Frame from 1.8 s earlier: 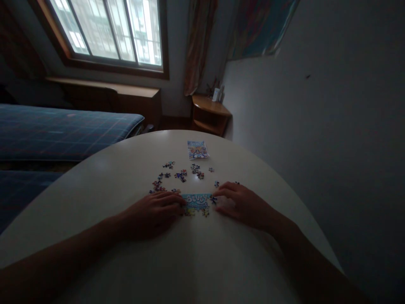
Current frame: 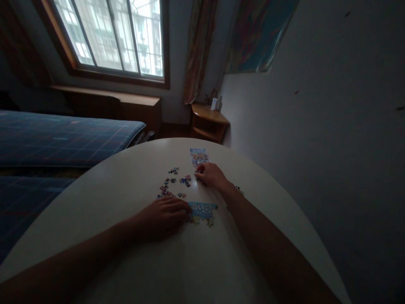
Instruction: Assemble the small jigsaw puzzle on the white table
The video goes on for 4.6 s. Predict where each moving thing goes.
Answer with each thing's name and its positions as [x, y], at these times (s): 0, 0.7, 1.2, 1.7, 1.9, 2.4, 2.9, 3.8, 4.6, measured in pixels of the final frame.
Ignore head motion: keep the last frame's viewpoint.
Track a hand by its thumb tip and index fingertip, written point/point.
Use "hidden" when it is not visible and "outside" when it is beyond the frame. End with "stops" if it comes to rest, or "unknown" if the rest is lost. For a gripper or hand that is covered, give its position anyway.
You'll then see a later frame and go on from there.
small pale green jigsaw piece: [198, 172] [212, 202] [212, 207] [212, 208] [213, 208] [214, 210] [213, 213] [214, 215] [216, 215]
right hand: [196, 175]/[197, 173] [214, 203]/[211, 202] [215, 210]/[211, 205] [214, 214]/[211, 207] [214, 213]/[213, 208] [216, 213]/[213, 209] [218, 215]/[215, 212] [217, 220]/[213, 216] [219, 221]/[217, 214]

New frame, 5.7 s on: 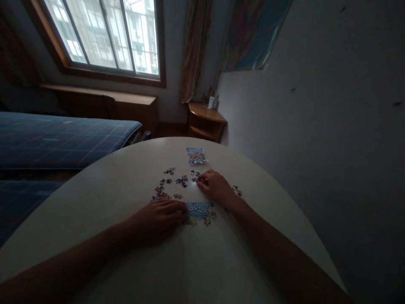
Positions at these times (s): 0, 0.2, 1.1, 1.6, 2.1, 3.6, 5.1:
small orange-brown jigsaw piece: [201, 181] [204, 182] hidden hidden hidden [213, 186] [213, 186]
small dark multicolored jigsaw piece: [195, 180] [195, 180] [203, 183] [203, 189] [205, 189] [188, 216] [190, 221]
right hand: [200, 183]/[199, 179] [207, 184]/[204, 181] [206, 183]/[207, 179] [205, 189]/[202, 187] [204, 193]/[203, 189] [191, 220]/[186, 215] [196, 226]/[192, 224]

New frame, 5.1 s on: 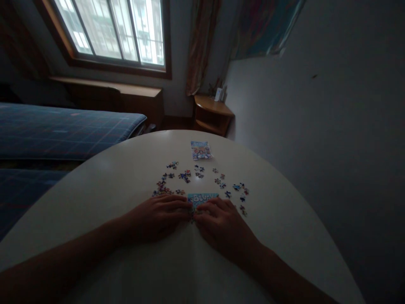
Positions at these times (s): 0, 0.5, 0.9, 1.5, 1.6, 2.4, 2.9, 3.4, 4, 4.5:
small blue and pink jigsaw piece: [223, 186] [223, 186] [223, 186] [222, 186] [223, 186] [222, 192] [215, 203] [217, 208] stops
right hand: [198, 223]/[194, 221] [224, 188]/[224, 178] [224, 186]/[223, 176] [223, 191]/[220, 182] [225, 191]/[222, 179] [224, 195]/[222, 191] [220, 206]/[214, 205] [222, 210]/[216, 206] [218, 211]/[217, 212] [218, 211]/[215, 210]

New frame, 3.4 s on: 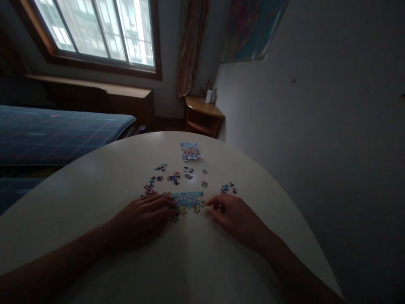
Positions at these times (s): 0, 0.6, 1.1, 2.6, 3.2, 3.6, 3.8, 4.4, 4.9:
left hand: [165, 217]/[177, 215] [165, 216]/[176, 215] [165, 216]/[177, 215] [166, 217]/[178, 216] [166, 211]/[177, 204] [166, 212]/[179, 203] [166, 214]/[179, 200] [160, 194]/[164, 183] [152, 187]/[154, 182]
right hand: [212, 211]/[206, 207] [208, 212]/[207, 213] [208, 212]/[206, 211] [210, 193]/[206, 186] [194, 185]/[191, 177] [184, 186]/[184, 179] [183, 190]/[181, 183] [184, 190]/[182, 187] [185, 189]/[183, 187]

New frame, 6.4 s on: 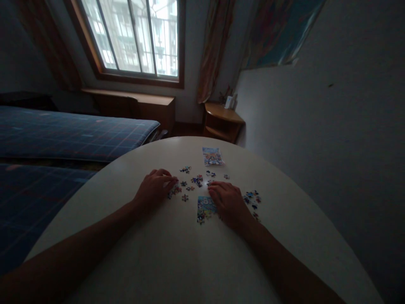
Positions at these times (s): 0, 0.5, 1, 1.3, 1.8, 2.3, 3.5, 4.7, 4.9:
small reddish-brown jigsaw piece: [178, 189] [178, 187] [179, 187] [179, 189] [178, 194] [180, 193] [184, 202] [204, 219] [204, 218]
left hand: [175, 182]/[177, 182] [178, 187]/[178, 182] [177, 191]/[181, 189] [177, 191]/[181, 191] [177, 199]/[179, 198] [176, 197]/[181, 189] [181, 205]/[181, 201] [204, 225]/[202, 213] [204, 224]/[203, 210]
right hand: [211, 190]/[207, 190] [211, 190]/[207, 190] [210, 190]/[207, 190] [210, 190]/[207, 190] [210, 190]/[207, 190] [211, 190]/[207, 190] [210, 191]/[207, 190] [202, 229]/[204, 221] [205, 225]/[203, 217]

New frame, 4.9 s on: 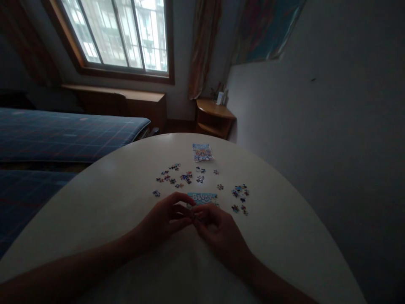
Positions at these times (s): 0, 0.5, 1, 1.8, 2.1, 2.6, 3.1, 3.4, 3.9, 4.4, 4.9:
small reddish-brown jigsaw piece: [193, 215] [193, 218] [193, 226] [194, 236] [195, 236] [195, 236] [195, 236] [195, 236] [195, 236] [194, 236] [202, 221]
left hand: [193, 220]/[192, 206] [189, 216]/[191, 216] [190, 215]/[190, 219] [193, 224]/[190, 225] [189, 218]/[195, 216] [189, 232]/[201, 216] [190, 236]/[205, 215] [190, 237]/[204, 215] [183, 228]/[204, 212] [179, 222]/[198, 212] [179, 223]/[199, 213]
right hand: [194, 221]/[191, 213] [194, 220]/[193, 220] [196, 225]/[199, 217] [196, 231]/[194, 226] [203, 218]/[203, 213] [206, 214]/[205, 204] [209, 215]/[204, 209] [211, 215]/[205, 210] [209, 220]/[204, 214] [198, 243]/[197, 233] [207, 225]/[205, 221]

